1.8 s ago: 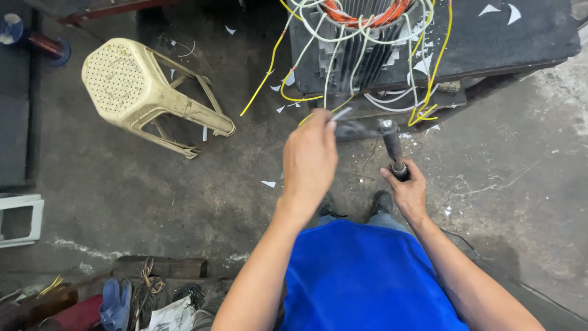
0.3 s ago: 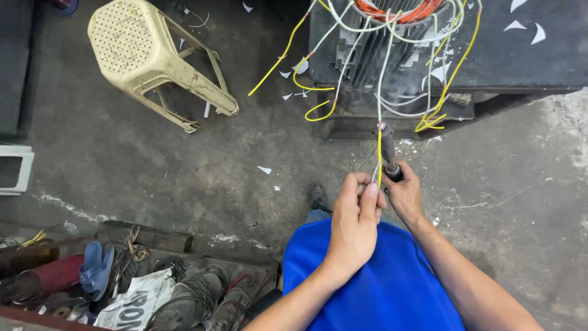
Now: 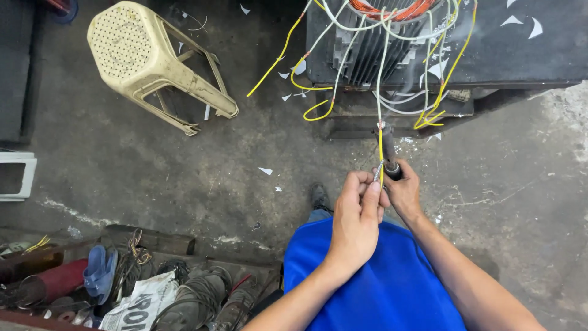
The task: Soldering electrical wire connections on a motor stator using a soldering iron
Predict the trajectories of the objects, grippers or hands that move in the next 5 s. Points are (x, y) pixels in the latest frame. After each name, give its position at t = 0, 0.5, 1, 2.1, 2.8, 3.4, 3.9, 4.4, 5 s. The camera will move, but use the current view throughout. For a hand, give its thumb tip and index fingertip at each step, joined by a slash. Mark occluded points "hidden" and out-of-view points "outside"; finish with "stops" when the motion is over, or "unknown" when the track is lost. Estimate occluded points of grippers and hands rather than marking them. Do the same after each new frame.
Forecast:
soldering iron: (389, 152) (385, 149) (389, 147) (390, 150) (390, 151) (391, 151) (390, 153) (395, 167) (395, 167)
silver solder wire: (377, 175) (375, 176) (359, 151) (371, 122) (373, 124) (375, 125) (308, 140) (315, 132) (317, 132)
yellow and white lead wire: (380, 133) (382, 136) (392, 144) stops
left hand: (373, 183)/(380, 186) (375, 186)/(379, 187) (352, 158)/(357, 158) (366, 128)/(366, 127) (368, 128)/(368, 127) (369, 132)/(368, 132) (372, 134)/(371, 136) (378, 134)/(379, 136) (381, 132)/(381, 132)

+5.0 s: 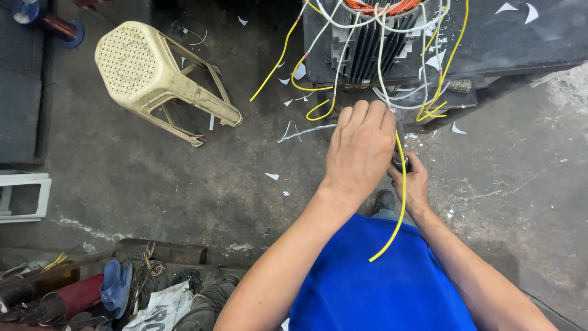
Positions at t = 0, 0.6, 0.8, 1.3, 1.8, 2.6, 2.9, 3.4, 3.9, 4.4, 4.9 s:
soldering iron: (401, 160) (396, 147) (396, 151) (398, 147) (400, 145) (399, 143) (404, 157) (400, 153) (400, 143) (397, 148) (426, 137)
silver solder wire: (322, 128) (317, 127) (318, 132) (317, 136) (322, 137) (322, 129) (320, 117) (321, 127) (315, 129) (410, 195) (375, 180)
yellow and white lead wire: (398, 136) (398, 136) (398, 136) (398, 136) (398, 136) (398, 136) (398, 136) (398, 136) (398, 136) (379, 126) (362, 120)
left hand: (384, 123)/(385, 122) (376, 117)/(378, 113) (376, 122)/(379, 118) (373, 119)/(377, 116) (374, 117)/(378, 115) (377, 113)/(377, 111) (387, 113)/(384, 116) (381, 123)/(381, 120) (369, 119)/(370, 118) (405, 201)/(408, 198) (371, 190)/(371, 193)
right hand: (382, 161)/(395, 157) (380, 162)/(393, 158) (383, 162)/(394, 156) (381, 161)/(393, 158) (384, 160)/(396, 156) (382, 160)/(395, 156) (385, 161)/(399, 158) (384, 160)/(396, 155) (383, 160)/(396, 157) (382, 164)/(395, 160) (398, 168)/(411, 168)

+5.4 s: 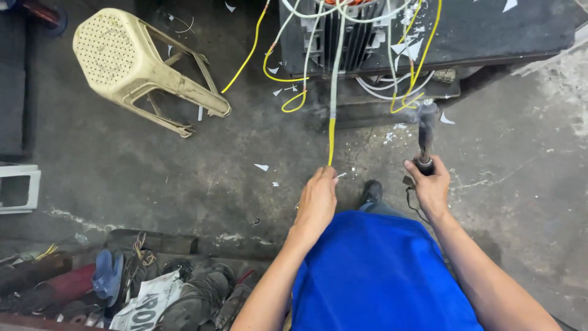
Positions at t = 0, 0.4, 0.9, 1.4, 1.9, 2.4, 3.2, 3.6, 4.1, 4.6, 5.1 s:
soldering iron: (425, 140) (448, 136) (443, 137) (402, 139) (354, 145) (343, 137) (351, 131) (350, 126) stops
silver solder wire: (339, 177) (342, 184) (284, 129) (290, 102) (270, 148) (289, 163) (304, 164) (297, 156) (261, 126) (296, 92) (239, 109)
yellow and white lead wire: (332, 125) (331, 111) stops
yellow and white lead wire with looped end: (304, 96) (304, 96) (304, 96) (307, 93) (291, 103) (304, 104) (317, 103) (319, 96) stops
left hand: (333, 178)/(334, 179) (339, 189)/(339, 188) (285, 136)/(283, 132) (294, 107)/(297, 105) (282, 151)/(283, 150) (298, 165)/(301, 164) (313, 164)/(317, 161) (299, 159)/(306, 149) (257, 131)/(265, 123) (285, 99)/(292, 96) (302, 92)/(302, 94)
right hand: (399, 163)/(411, 161) (427, 163)/(438, 159) (429, 165)/(440, 160) (381, 168)/(392, 165) (339, 172)/(350, 169) (333, 162)/(344, 156) (336, 157)/(346, 151) (334, 151)/(346, 146) stops

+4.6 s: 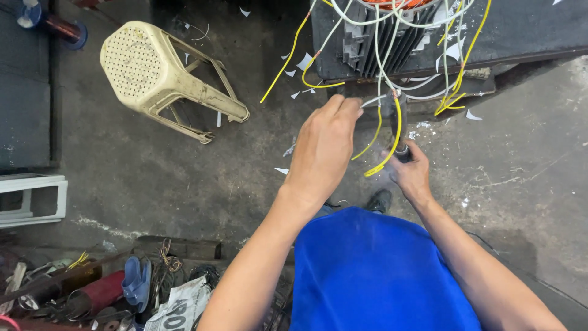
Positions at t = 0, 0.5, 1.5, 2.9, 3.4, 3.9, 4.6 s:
silver solder wire: (367, 103) (301, 121) (309, 114) (312, 126) (314, 128) (314, 128) (315, 133)
left hand: (358, 111)/(360, 107) (370, 102)/(369, 104) (376, 103)/(377, 102) (373, 112)/(376, 101) (374, 114)/(376, 101) (372, 109)/(376, 98) (377, 114)/(379, 103)

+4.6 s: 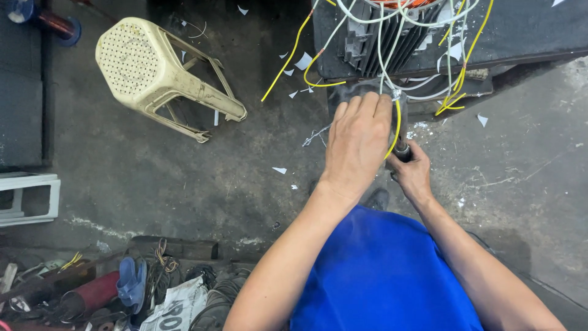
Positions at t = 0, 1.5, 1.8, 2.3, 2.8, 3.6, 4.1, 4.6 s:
soldering iron: (401, 129) (456, 141) (453, 146) (458, 156) (492, 152) (543, 110) (552, 91) (549, 83)
silver solder wire: (320, 131) (341, 150) (343, 165) (288, 98) (344, 146) (479, 139) hidden hidden
yellow and white lead wire with looped end: (398, 107) (362, 122) (364, 119) (349, 112) stops
left hand: (382, 112)/(384, 101) (334, 158)/(337, 157) (339, 169)/(341, 171) (284, 109)/(287, 106) (336, 155)/(334, 151) (473, 146)/(473, 139) (450, 55)/(447, 58) (430, 42)/(423, 50)
right hand: (381, 154)/(393, 149) (420, 168)/(433, 168) (413, 174)/(427, 174) (416, 179)/(430, 181) (449, 176)/(463, 177) (509, 149)/(522, 148) (514, 130)/(527, 129) (528, 122)/(539, 120)

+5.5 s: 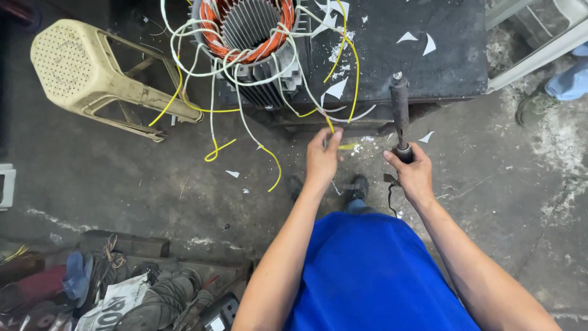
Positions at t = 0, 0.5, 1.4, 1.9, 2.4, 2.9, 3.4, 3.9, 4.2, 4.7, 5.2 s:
soldering iron: (401, 120) (360, 133) (344, 144) stops
silver solder wire: (334, 187) (275, 244) (273, 214) (275, 200) (277, 185) (280, 155) (287, 138) (290, 132) (291, 133) (293, 129) (234, 175)
yellow and white lead wire: (330, 124) (318, 139) (310, 135) (302, 134) (295, 133) stops
left hand: (339, 134)/(339, 130) (335, 189)/(337, 187) (332, 190)/(333, 185) (325, 192)/(319, 180) (275, 198)/(277, 175) (273, 164)/(280, 158) (280, 144)/(287, 139) (283, 137)/(288, 131) (285, 140)/(289, 135) (285, 137)/(289, 131) (291, 146)/(291, 132)
right hand: (381, 155)/(393, 151) (349, 159)/(358, 153) (332, 166)/(341, 163) (327, 166)/(335, 162) stops

